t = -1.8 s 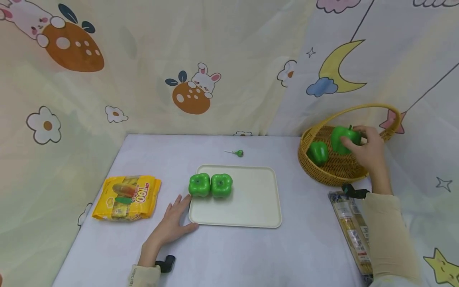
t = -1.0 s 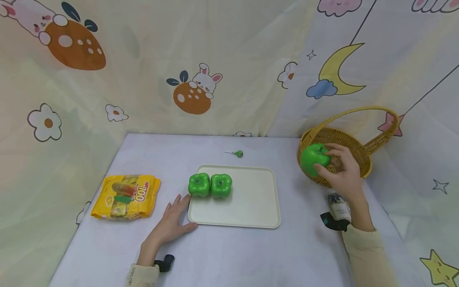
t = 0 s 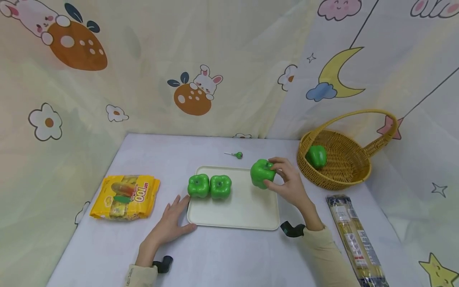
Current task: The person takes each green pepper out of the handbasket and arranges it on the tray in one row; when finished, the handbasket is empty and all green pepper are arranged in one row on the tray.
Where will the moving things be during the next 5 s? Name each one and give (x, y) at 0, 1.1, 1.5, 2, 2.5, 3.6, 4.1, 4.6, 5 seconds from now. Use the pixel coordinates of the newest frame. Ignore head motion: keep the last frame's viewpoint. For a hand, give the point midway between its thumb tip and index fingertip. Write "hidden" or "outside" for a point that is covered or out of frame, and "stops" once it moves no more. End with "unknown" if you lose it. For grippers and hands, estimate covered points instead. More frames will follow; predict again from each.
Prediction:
green bell pepper: (263, 174) (253, 180) (250, 182) (247, 184) (245, 185) stops
right hand: (269, 177) (259, 185) (256, 187) (252, 188) (248, 185) (246, 189) (245, 188) (251, 186) (267, 177)

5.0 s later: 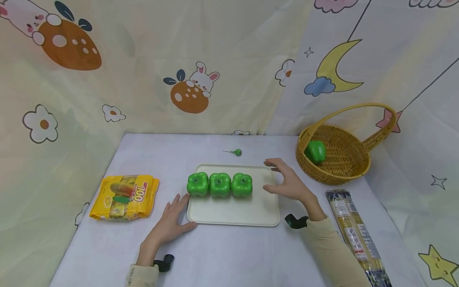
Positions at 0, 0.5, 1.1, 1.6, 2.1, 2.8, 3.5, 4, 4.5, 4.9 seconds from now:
green bell pepper: (315, 151) (315, 151) (315, 151) (315, 151) (315, 151) (315, 152) (317, 155) (319, 154) (325, 149) (327, 147)
right hand: (266, 174) (292, 163) (319, 148) (328, 138) (324, 138) (314, 143) (312, 149) (319, 146) (326, 142) (331, 139)

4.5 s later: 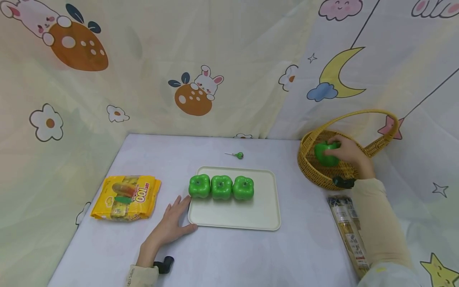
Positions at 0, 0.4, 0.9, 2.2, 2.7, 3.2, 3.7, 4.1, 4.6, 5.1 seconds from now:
green bell pepper: (327, 154) (330, 152) (328, 153) (292, 169) (277, 180) (269, 187) (267, 189) (268, 190) (267, 189) hidden
right hand: (328, 147) (333, 144) (331, 146) (295, 169) (280, 180) (269, 188) stops

